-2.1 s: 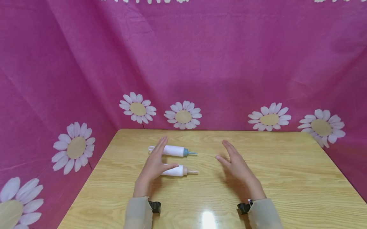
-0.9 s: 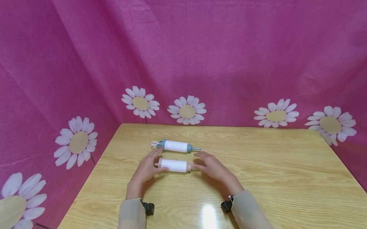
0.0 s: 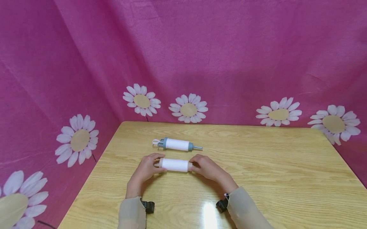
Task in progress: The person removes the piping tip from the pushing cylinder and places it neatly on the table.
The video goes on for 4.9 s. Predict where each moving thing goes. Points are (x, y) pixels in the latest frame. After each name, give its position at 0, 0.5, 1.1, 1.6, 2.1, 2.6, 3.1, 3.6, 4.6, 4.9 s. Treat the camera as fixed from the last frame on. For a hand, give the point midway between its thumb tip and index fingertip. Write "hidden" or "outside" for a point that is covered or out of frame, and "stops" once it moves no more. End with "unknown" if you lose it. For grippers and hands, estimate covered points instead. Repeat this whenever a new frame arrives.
white piping cylinder with pink plunger: (174, 165) (175, 166) (177, 164) (186, 163) (198, 163) (209, 163) (216, 163) (216, 162) stops
pink coupler ring: (190, 167) (191, 167) (194, 164) (204, 164) (215, 164) (227, 164) (235, 165) (234, 163) (232, 161) (232, 161)
pink piping tip: hidden hidden hidden (211, 165) (223, 165) (235, 165) (243, 166) (244, 164) stops
left hand: (169, 161) (170, 162) (171, 160) (179, 159) (190, 159) (200, 159) (208, 159) (207, 158) stops
right hand: (191, 163) (192, 164) (194, 162) (204, 162) (215, 162) (226, 162) (234, 163) (235, 159) stops

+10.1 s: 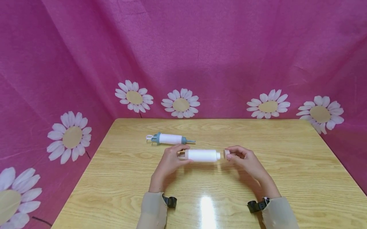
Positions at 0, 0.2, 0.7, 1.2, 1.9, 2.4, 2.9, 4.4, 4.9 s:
white piping cylinder with pink plunger: (201, 155) (201, 157) (200, 160) stops
pink coupler ring: (227, 154) (227, 155) (226, 155) (226, 155) (226, 155) (226, 155) (223, 154) (214, 155) (211, 154)
pink piping tip: (235, 154) (235, 155) (234, 154) (234, 154) (234, 155) (234, 155) (231, 155) (221, 156) (218, 155)
left hand: (193, 153) (193, 154) (193, 157) (192, 159) (192, 158) (192, 155) (197, 152) (214, 154) (212, 153)
right hand: (227, 152) (227, 151) (226, 152) (226, 152) (226, 153) (226, 152) (223, 152) (217, 154) (222, 156)

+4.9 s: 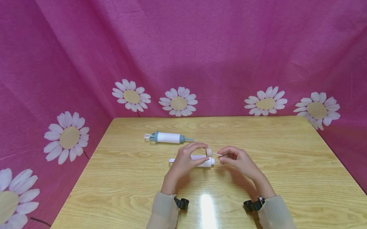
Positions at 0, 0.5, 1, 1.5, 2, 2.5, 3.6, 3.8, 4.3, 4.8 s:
pink coupler ring: (209, 152) (209, 153) (211, 155) (211, 154) (211, 154) (211, 154) (219, 153) (222, 154) (234, 154) (245, 154)
pink piping tip: (216, 153) (217, 154) (215, 155) (211, 154) (206, 154) (206, 154) (208, 154) (209, 154) (213, 154) (221, 154)
left hand: (209, 151) (210, 152) (211, 153) (210, 153) (209, 152) (208, 152) (208, 153) (209, 153) (214, 153) (221, 154)
right hand: (220, 154) (221, 153) (218, 153) (218, 153) (214, 150) (212, 153) (220, 151) (223, 151) (234, 152) (245, 153)

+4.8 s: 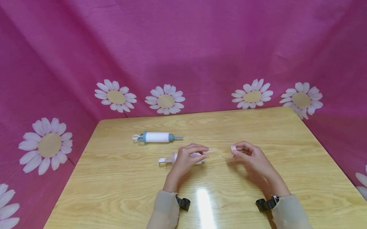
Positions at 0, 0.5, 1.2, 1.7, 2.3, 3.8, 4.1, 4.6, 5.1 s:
pink coupler ring: (233, 149) (238, 149) (240, 153) stops
pink piping tip: (209, 151) (213, 152) (217, 153) (222, 156) stops
left hand: (210, 151) (213, 151) (218, 152) (223, 154) (225, 155) (223, 156) (224, 149) (213, 142) (187, 136)
right hand: (233, 148) (239, 148) (239, 153) (240, 154) (240, 154) (240, 154) (242, 149) (238, 143) (221, 141)

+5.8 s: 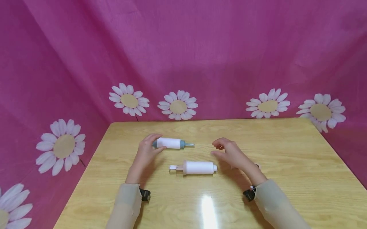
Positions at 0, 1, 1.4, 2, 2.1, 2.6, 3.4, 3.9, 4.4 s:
white piping cylinder with blue tip: (168, 143) (170, 145) (176, 146) (178, 143) (179, 142) (183, 145) (195, 162) (206, 170) (210, 172)
left hand: (168, 140) (168, 144) (172, 145) (173, 142) (174, 143) (178, 145) (188, 162) (197, 168) (201, 171)
right hand: (213, 147) (199, 144) (198, 142) (199, 140) (200, 140) (202, 143) (216, 159) (227, 167) (231, 167)

